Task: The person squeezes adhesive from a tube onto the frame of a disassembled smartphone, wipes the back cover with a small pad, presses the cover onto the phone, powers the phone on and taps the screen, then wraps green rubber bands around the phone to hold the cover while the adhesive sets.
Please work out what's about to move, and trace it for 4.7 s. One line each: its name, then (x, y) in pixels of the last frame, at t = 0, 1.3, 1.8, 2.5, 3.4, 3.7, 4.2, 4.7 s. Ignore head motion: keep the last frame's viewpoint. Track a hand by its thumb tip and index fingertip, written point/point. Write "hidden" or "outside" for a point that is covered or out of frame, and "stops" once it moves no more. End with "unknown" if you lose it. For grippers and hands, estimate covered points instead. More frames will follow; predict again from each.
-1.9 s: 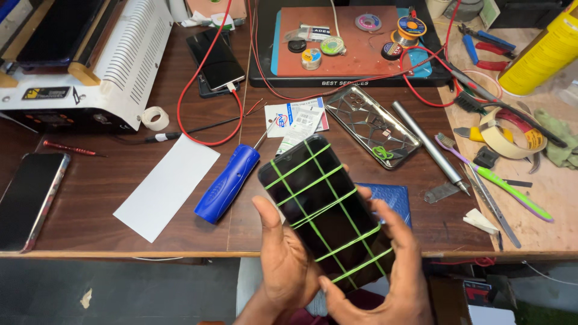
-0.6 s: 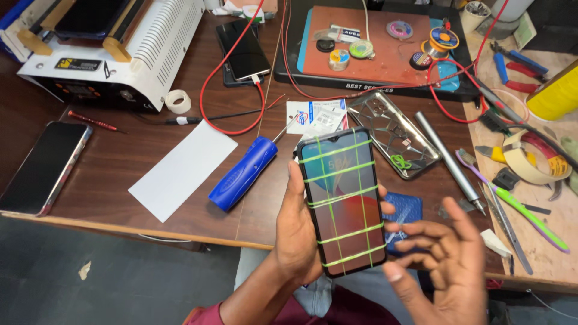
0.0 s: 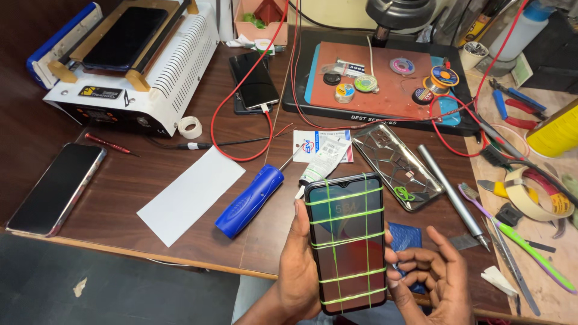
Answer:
smartphone wrapped in green rubber bands: (348, 244) (356, 226) (359, 230) (349, 221) (343, 219) (345, 220) (346, 222) (358, 218)
left hand: (290, 200)/(376, 213) (314, 200)/(380, 203) (320, 207)/(381, 209) (299, 195)/(367, 191) (296, 193)/(360, 189) (297, 195)/(361, 191) (298, 195)/(363, 191) (290, 174)/(387, 165)
right hand: (394, 277)/(435, 233) (396, 268)/(427, 229) (397, 272)/(426, 232) (397, 263)/(417, 220) (393, 259)/(414, 218) (394, 260)/(414, 219) (396, 258)/(416, 218) (411, 275)/(410, 230)

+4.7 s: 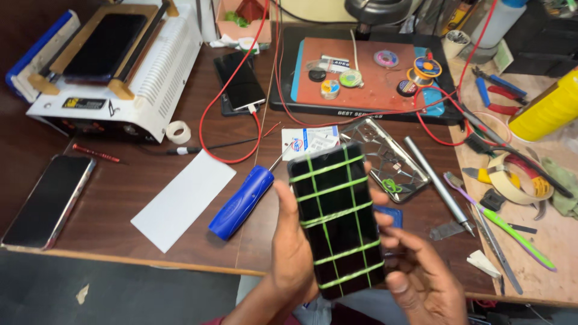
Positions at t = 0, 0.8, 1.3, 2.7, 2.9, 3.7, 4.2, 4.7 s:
smartphone wrapped in green rubber bands: (338, 220) (349, 207) (345, 208) (375, 226) (369, 225) (370, 220) (345, 213) (365, 236)
left hand: (270, 182)/(364, 167) (301, 170)/(369, 176) (279, 161)/(377, 169) (325, 184)/(382, 195) (323, 182)/(377, 197) (322, 175)/(373, 187) (291, 184)/(370, 168) (311, 221)/(403, 195)
right hand: (394, 268)/(393, 225) (407, 228)/(373, 231) (389, 286)/(399, 238) (395, 250)/(413, 221) (412, 235)/(412, 222) (380, 262)/(418, 248) (366, 284)/(407, 216) (350, 296)/(406, 221)

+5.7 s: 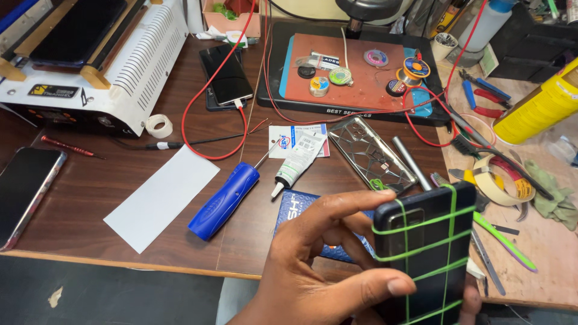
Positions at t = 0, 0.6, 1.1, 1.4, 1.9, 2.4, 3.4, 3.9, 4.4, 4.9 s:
smartphone wrapped in green rubber bands: (426, 257) (405, 254) (414, 256) (410, 253) (368, 202) (351, 209) (350, 209) (347, 213) (351, 218) (352, 209)
green rubber band: (377, 184) (377, 184) (377, 184) (377, 184) (377, 184) (377, 184) (377, 184) (377, 184) (377, 185) (389, 170)
left hand: (400, 286)/(386, 197) (351, 199)/(358, 164) (353, 192)/(373, 179) (355, 197)/(373, 201) (332, 188)/(321, 157) (323, 209)/(312, 190) (348, 210)/(334, 176) (399, 231)/(382, 221) (405, 239)/(391, 229) (402, 212)/(389, 202)
right hand: (455, 278)/(361, 251) (467, 254)/(348, 238) (486, 249)/(359, 235) (483, 251)/(364, 240) (442, 264)/(439, 220) (412, 223)/(408, 205) (402, 219)/(398, 206) (425, 201)/(416, 189) (395, 181)/(396, 175) (416, 174)/(417, 172)

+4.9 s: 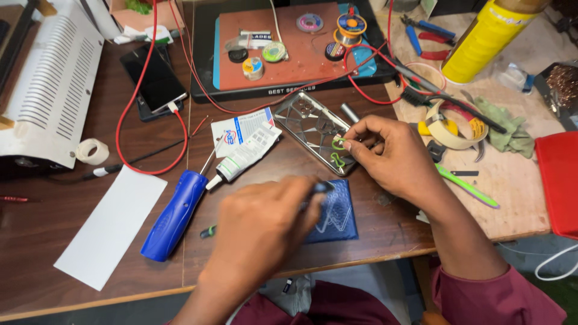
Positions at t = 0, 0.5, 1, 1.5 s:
smartphone wrapped in green rubber bands: (267, 209) (286, 256) (272, 286) (258, 317)
green rubber band: (339, 143) (321, 193) (311, 229) (350, 260)
left hand: (320, 199)/(306, 192) (261, 205)/(288, 188) (262, 243)/(287, 248) (259, 295)/(289, 289)
right hand: (347, 148)/(349, 144) (330, 202)/(331, 187) (306, 228)/(295, 225) (341, 310)/(314, 250)

